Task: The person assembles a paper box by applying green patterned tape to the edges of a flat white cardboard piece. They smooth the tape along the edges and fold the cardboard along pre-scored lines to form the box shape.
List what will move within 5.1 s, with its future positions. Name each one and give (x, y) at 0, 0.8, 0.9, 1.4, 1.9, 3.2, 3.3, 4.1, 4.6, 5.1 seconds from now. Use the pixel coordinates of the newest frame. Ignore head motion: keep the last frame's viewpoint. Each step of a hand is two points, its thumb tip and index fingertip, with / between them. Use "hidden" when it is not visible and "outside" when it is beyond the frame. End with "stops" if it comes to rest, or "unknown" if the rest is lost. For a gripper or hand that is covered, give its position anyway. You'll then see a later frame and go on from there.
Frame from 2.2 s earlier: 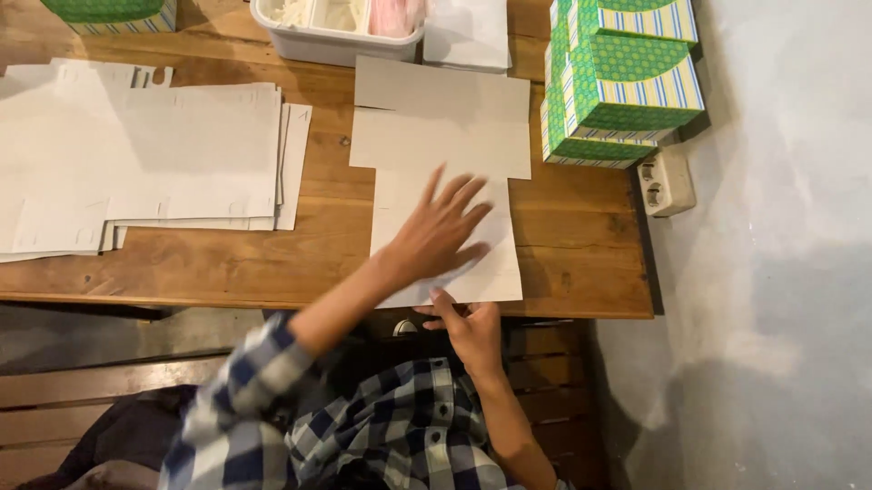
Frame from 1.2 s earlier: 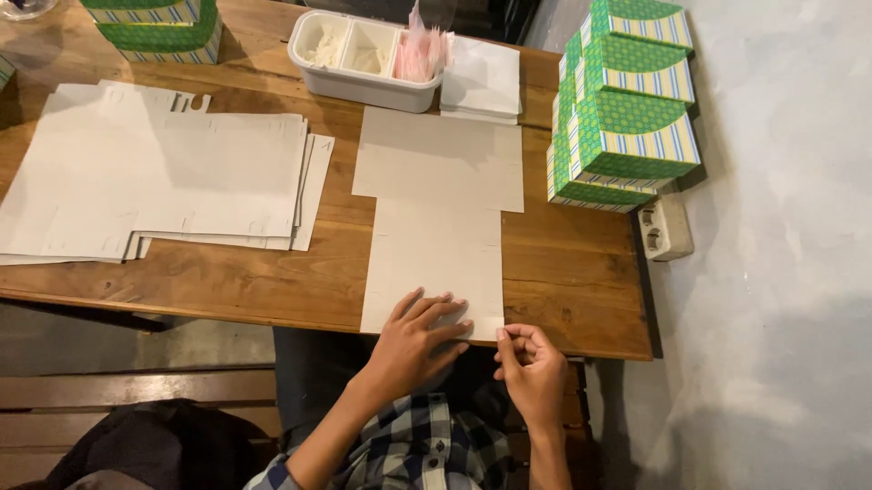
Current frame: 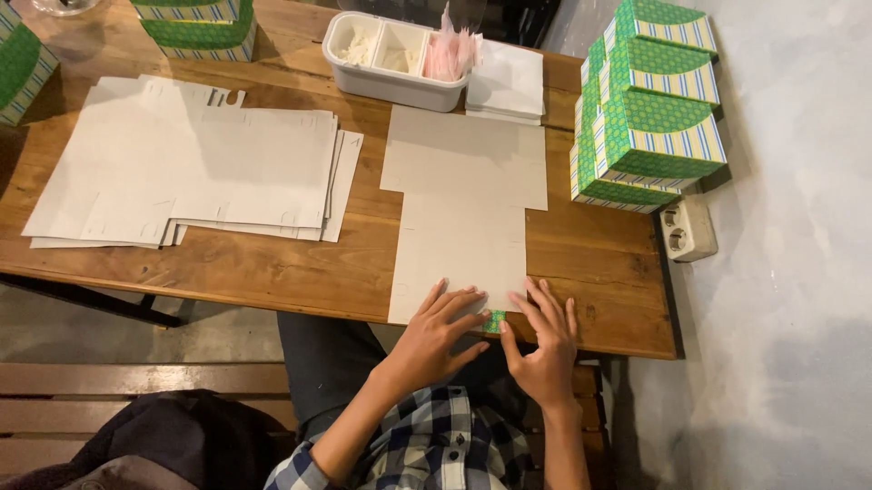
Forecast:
flat white box blank with green patterned underside: (463, 212) (463, 211) (462, 212) (463, 212) (463, 214) (463, 212) (463, 213) (460, 209) (455, 206) (447, 205)
left hand: (487, 346)/(489, 318) (489, 337)/(487, 317) (488, 338)/(486, 320) (490, 338)/(485, 319) (490, 339)/(487, 316) (489, 339)/(486, 319) (490, 339)/(486, 318) (466, 337)/(466, 321) (381, 340)/(368, 322) (390, 339)/(376, 311)
right hand: (503, 325)/(505, 299) (504, 313)/(511, 292) (502, 308)/(512, 290) (501, 320)/(508, 291) (502, 332)/(504, 295) (503, 322)/(503, 293) (503, 325)/(502, 294) (503, 313)/(503, 293) (464, 319)/(433, 294) (413, 307)/(424, 268)

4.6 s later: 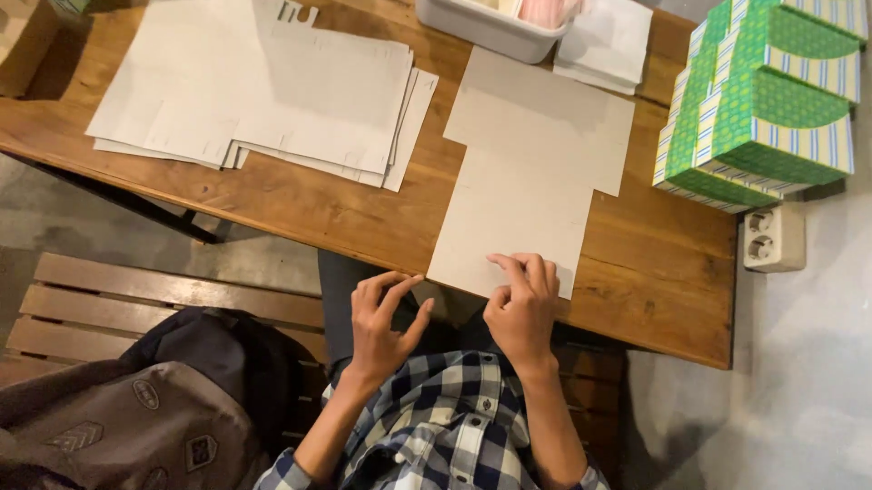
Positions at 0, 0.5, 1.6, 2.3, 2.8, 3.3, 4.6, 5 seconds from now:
left hand: (430, 298)/(421, 278) (440, 300)/(432, 269) (459, 275)/(466, 258) (470, 265)/(477, 206) (467, 277)/(476, 207) (463, 291)/(478, 208) (466, 288)/(477, 210) (463, 284)/(477, 214)
right hand: (516, 291)/(489, 260) (468, 271)/(485, 232) (472, 274)/(491, 233) stops

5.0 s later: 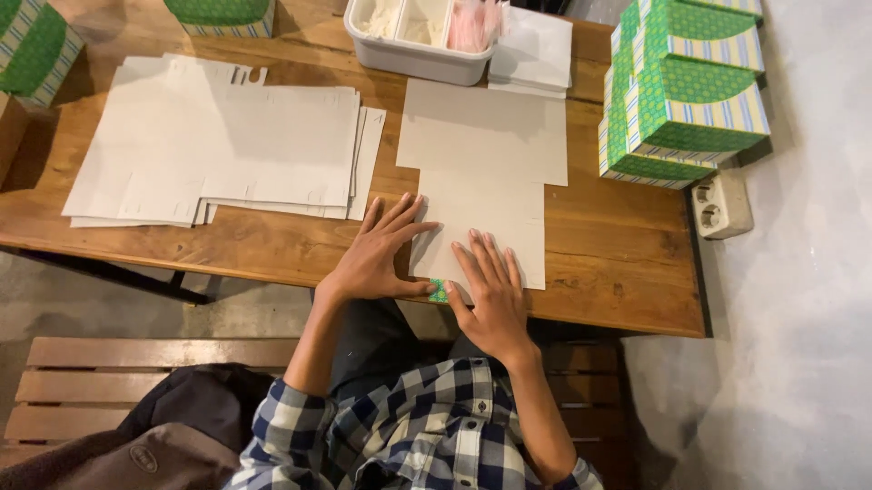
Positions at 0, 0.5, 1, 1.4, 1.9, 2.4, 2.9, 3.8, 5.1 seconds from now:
left hand: (435, 297)/(437, 230) (435, 296)/(438, 236) (429, 313)/(442, 279) (437, 306)/(427, 281) (439, 275)/(422, 273) (429, 285)/(421, 274) (429, 277)/(428, 262) (422, 276)/(427, 248) (515, 338)/(510, 278)
right hand: (445, 283)/(450, 245) (443, 287)/(450, 248) (512, 293)/(486, 267) (524, 298)/(513, 295) (525, 291)/(533, 277) (516, 279)/(522, 266) (516, 287)/(517, 268) (513, 288)/(511, 272) (535, 281)/(529, 268)

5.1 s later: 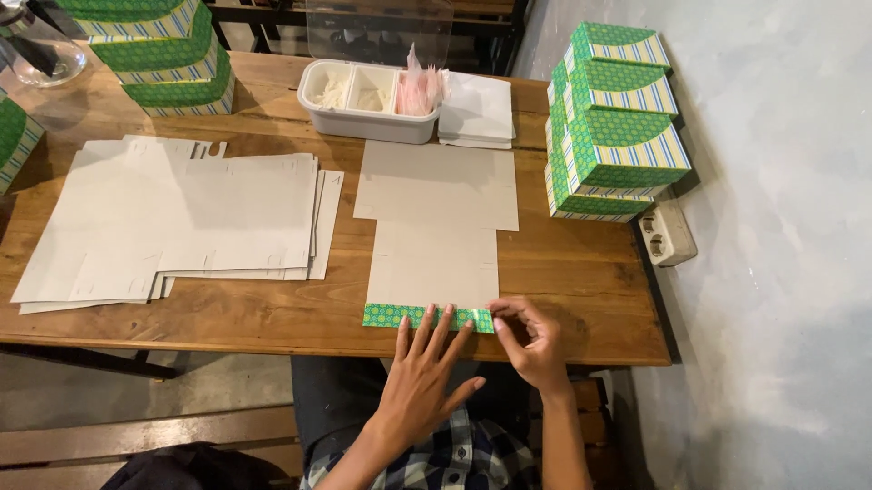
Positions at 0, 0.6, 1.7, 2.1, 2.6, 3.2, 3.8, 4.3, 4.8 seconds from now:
right hand: (496, 321)/(489, 309) (475, 321)/(470, 302) (472, 321)/(473, 311) (474, 322)/(474, 313) (471, 320)/(471, 308) (474, 313)/(472, 308) (472, 323)/(471, 301) (476, 306)/(471, 290) (426, 321)/(405, 309)

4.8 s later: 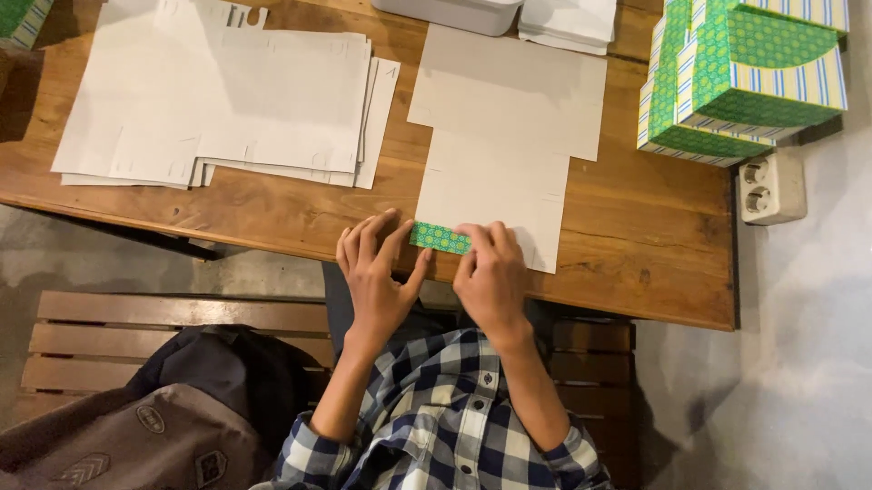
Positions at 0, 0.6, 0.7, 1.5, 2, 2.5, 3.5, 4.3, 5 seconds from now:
left hand: (430, 247)/(413, 224) (434, 253)/(429, 233) (442, 257)/(437, 237) (434, 223)/(427, 211) (435, 238)/(432, 212) (434, 249)/(433, 217) (429, 252)/(432, 213) (433, 248)/(437, 219) (448, 266)/(436, 230)
right hand: (474, 252)/(454, 236) (452, 251)/(441, 243) (457, 252)/(447, 238) (455, 246)/(450, 240) (456, 247)/(450, 241) (455, 246)/(449, 240) (453, 248)/(447, 241) (453, 246)/(447, 241) (504, 259)/(492, 249)

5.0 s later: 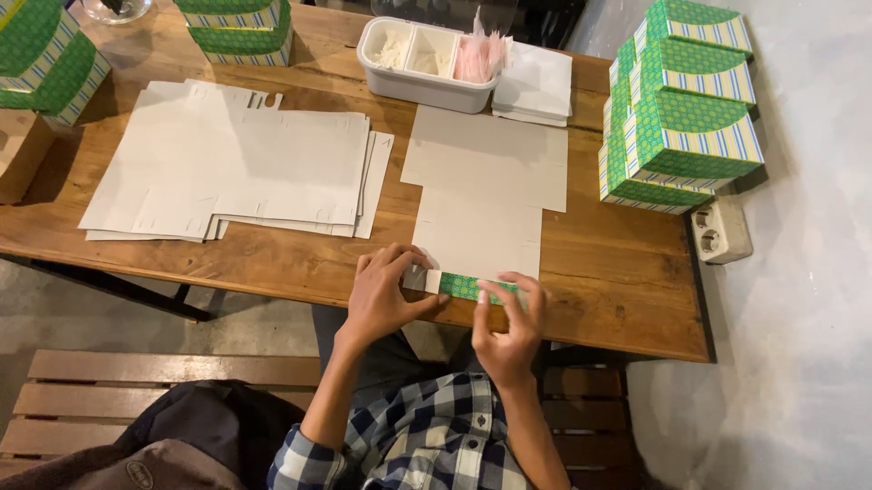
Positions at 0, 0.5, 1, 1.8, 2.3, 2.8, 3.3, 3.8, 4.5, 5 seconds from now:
flat white box blank with green patterned underside: (481, 204) (485, 211) (487, 217) (483, 212) (486, 216) (487, 216) (484, 215) (485, 216) stops
left hand: (440, 303)/(428, 271) (425, 297)/(433, 277) (409, 307)/(427, 309) (407, 305)/(431, 304) (407, 307)/(432, 313) (411, 307)/(428, 303) (402, 309)/(426, 310) (407, 308)/(430, 309) (423, 295)/(425, 285) (442, 326)/(447, 303)
right hand: (489, 293)/(478, 283) (531, 312)/(538, 279) (534, 335)/(516, 311) (544, 320)/(539, 299) (541, 319)/(542, 296) (541, 333)/(528, 329) (541, 319)/(532, 311) (527, 311)/(509, 301) (515, 306)/(504, 309) (521, 305)/(507, 308)

